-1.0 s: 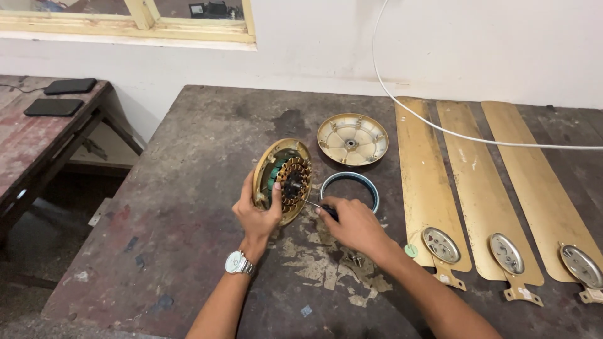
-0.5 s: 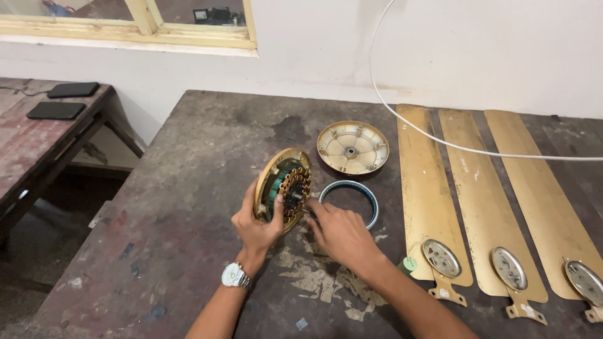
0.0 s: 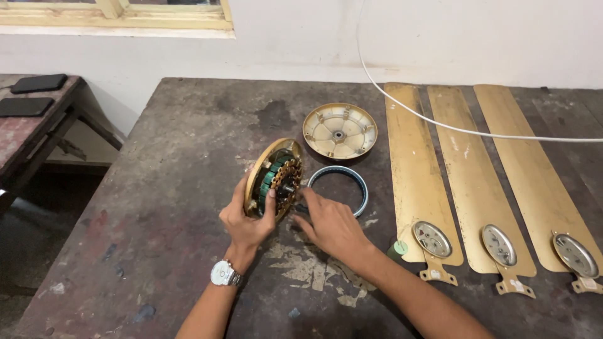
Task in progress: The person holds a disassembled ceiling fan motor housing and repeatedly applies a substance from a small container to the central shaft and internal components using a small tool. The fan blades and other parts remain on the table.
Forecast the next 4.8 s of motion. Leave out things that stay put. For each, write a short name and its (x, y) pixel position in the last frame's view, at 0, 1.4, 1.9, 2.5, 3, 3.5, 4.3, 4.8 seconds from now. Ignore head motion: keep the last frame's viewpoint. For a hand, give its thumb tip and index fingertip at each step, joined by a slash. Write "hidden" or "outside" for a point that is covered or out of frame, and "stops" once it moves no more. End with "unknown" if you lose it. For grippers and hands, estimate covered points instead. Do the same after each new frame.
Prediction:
gold fan motor housing with stator coils: (275, 181) (275, 180) (274, 179) (274, 179) (275, 180) (273, 182) (268, 164) (273, 163)
black-handled screwdriver: (301, 209) (299, 207) (299, 207) (303, 206) (300, 206) (303, 206) (308, 179) (311, 185)
left hand: (271, 188)/(248, 167) (270, 188)/(249, 166) (270, 188)/(249, 167) (271, 188)/(248, 167) (271, 189)/(249, 168) (270, 189)/(247, 168) (270, 166)/(244, 149) (275, 170)/(249, 150)
right hand: (297, 213)/(303, 194) (295, 214)/(302, 194) (295, 212)/(303, 196) (296, 208)/(306, 201) (294, 213)/(304, 194) (298, 209)/(304, 187) (299, 179)/(308, 171) (303, 184)/(309, 174)

